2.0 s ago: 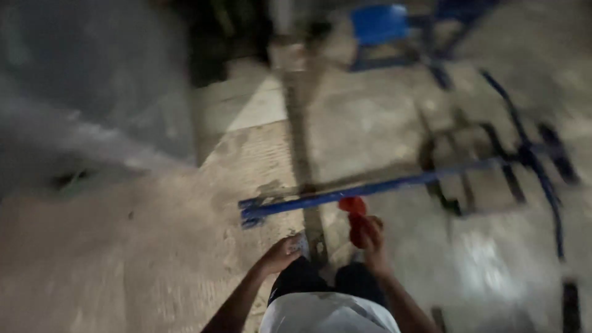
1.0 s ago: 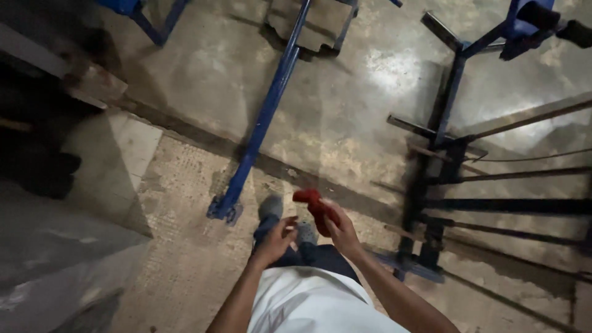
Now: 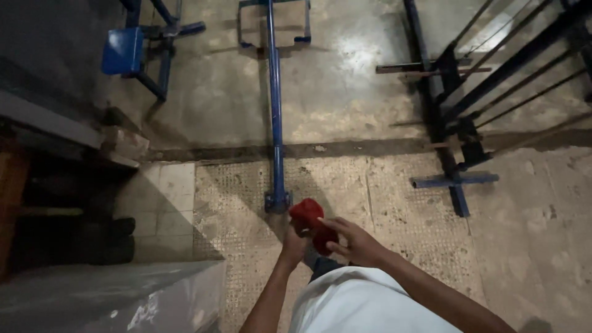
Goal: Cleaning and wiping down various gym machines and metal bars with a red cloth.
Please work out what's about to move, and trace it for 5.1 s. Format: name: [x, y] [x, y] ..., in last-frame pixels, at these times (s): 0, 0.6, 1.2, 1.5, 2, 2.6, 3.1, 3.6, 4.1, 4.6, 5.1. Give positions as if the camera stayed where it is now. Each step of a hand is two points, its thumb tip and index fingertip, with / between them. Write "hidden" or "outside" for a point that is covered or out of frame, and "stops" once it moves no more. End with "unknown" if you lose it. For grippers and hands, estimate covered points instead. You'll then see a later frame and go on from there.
red cloth: [313, 224] [338, 299] outside outside outside [295, 291] [281, 243] [286, 221] [280, 190] stops
left hand: [313, 226]/[310, 213] [339, 299]/[332, 277] outside outside outside/[261, 321] [286, 294]/[275, 279] [260, 252]/[260, 243] [284, 232]/[281, 225] [265, 197]/[266, 195] [268, 188]/[268, 186] [272, 191]/[272, 190]
right hand: [329, 246]/[320, 221] [349, 323]/[346, 296] outside outside outside [324, 286]/[317, 276] [303, 250]/[304, 242] [293, 226]/[294, 221] [283, 197]/[282, 189] [278, 201]/[279, 191] [292, 189]/[289, 183]

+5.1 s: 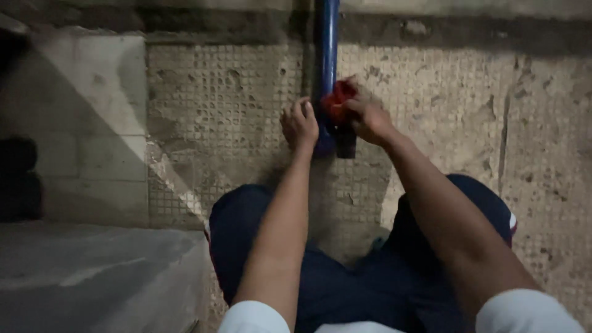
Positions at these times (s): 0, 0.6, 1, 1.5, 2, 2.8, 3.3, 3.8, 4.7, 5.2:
red cloth: [337, 102] [346, 114] [359, 109] [355, 111] [389, 100] [353, 114] [357, 111] [362, 131] [361, 117] [342, 111]
left hand: [308, 105]/[307, 103] [309, 104]/[306, 104] [313, 100]/[309, 101] [334, 109]/[311, 101] [330, 112]/[310, 102] [333, 113]/[313, 103] [337, 114]/[341, 96] [342, 109]/[348, 98] [339, 107]/[345, 97] [328, 105]/[336, 91]
right hand: [362, 103]/[355, 87] [359, 130]/[354, 118] [367, 110]/[359, 107] [362, 120]/[359, 112] [417, 93]/[418, 82] [357, 108]/[353, 104] [359, 112]/[366, 112] [356, 128]/[361, 127] [365, 114]/[365, 114] [346, 114]/[345, 113]

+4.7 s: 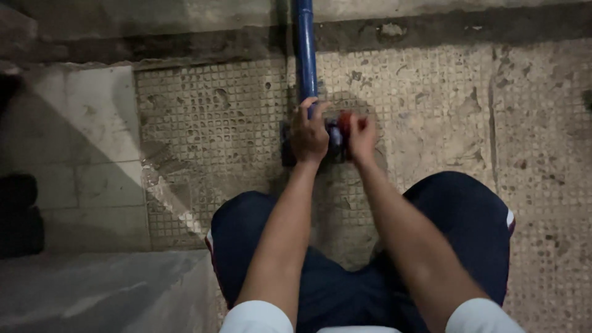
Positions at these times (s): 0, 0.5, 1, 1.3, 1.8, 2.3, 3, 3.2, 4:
red cloth: [346, 122] [326, 118] [341, 84] [331, 118] [330, 115] [331, 114] [332, 112] [337, 113] [346, 103]
left hand: [319, 115]/[324, 104] [308, 114]/[313, 99] [309, 112]/[313, 101] [316, 105]/[317, 95] [315, 105]/[317, 94] [315, 105]/[316, 93] [317, 99]/[317, 92] stops
right hand: [350, 118]/[350, 119] [330, 121]/[330, 120] [345, 112]/[337, 103] [335, 125]/[329, 125] [335, 124]/[330, 125] [334, 121]/[331, 119] [324, 120]/[331, 122] [337, 121]/[334, 116] [347, 104]/[342, 91]

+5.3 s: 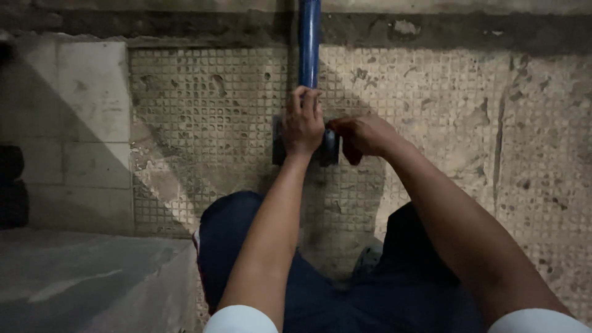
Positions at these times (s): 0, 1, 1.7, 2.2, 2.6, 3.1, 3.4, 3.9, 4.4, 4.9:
red cloth: [348, 139] [346, 131] [351, 135] [354, 138] [336, 117] [238, 88] [292, 111] [279, 117] [280, 136] [281, 117]
left hand: [320, 105]/[317, 93] [322, 106]/[319, 93] [322, 103]/[320, 92] [320, 103]/[321, 92] [319, 100]/[320, 92] [229, 78]/[227, 67] [296, 109]/[295, 106] [276, 118]/[268, 120] [275, 140]/[270, 140] [278, 123]/[271, 123]
right hand: [348, 136]/[330, 126] [343, 117]/[335, 111] [348, 130]/[347, 123] [352, 131]/[349, 128] [335, 124]/[333, 126] [311, 120]/[313, 83] [298, 131]/[300, 102] [299, 132]/[298, 104] [301, 128]/[297, 101] [300, 124]/[302, 99]

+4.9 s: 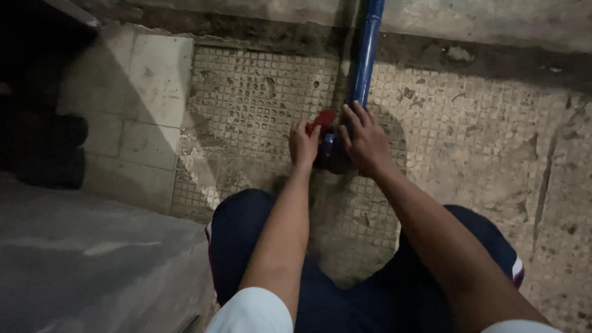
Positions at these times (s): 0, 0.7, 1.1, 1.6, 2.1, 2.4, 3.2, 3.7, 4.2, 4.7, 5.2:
red cloth: [322, 121] [337, 122] [310, 153] [304, 151] [320, 155] [335, 116] [326, 141] [323, 144] [348, 109] [404, 78] [365, 80]
left hand: [318, 127]/[311, 126] [335, 126]/[337, 121] [305, 137]/[309, 130] [309, 153]/[312, 151] [322, 151]/[310, 139] [325, 112]/[327, 111] [339, 132]/[334, 127] [342, 126]/[341, 125] [343, 96]/[343, 96] [365, 106]/[354, 85] [368, 109]/[366, 99]
right hand: [342, 129]/[347, 106] [345, 125]/[348, 105] [347, 123]/[351, 102] [345, 121]/[349, 102] [347, 121]/[351, 102] [347, 122]/[352, 103] [345, 124]/[351, 106] [347, 120]/[355, 100] [351, 118]/[361, 94] [401, 88]/[403, 72] [359, 97]/[372, 82]

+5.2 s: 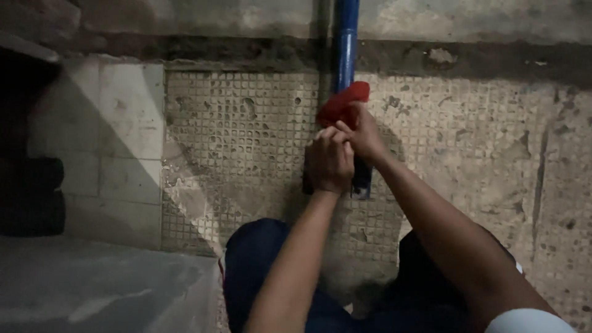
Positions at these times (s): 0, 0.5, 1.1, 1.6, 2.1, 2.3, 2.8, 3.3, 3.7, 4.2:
red cloth: [343, 104] [343, 51] [344, 111] [348, 44] [343, 92] [346, 100] [342, 121] [351, 139] [358, 149] [334, 210]
left hand: [348, 143]/[345, 134] [347, 139]/[345, 131] [346, 144]/[344, 133] [348, 140]/[346, 129] [347, 141]/[345, 130] [348, 140]/[346, 129] [349, 143]/[346, 131] [355, 150]/[347, 136] [351, 150]/[348, 141] [328, 151]/[334, 149]
right hand: [339, 122]/[351, 104] [335, 48]/[345, 42] [335, 110]/[340, 110] [332, 59]/[342, 48] [337, 91]/[328, 100] [343, 97]/[334, 112] [342, 134]/[337, 141] [349, 160]/[349, 154] [352, 177]/[354, 172] [329, 199]/[332, 202]

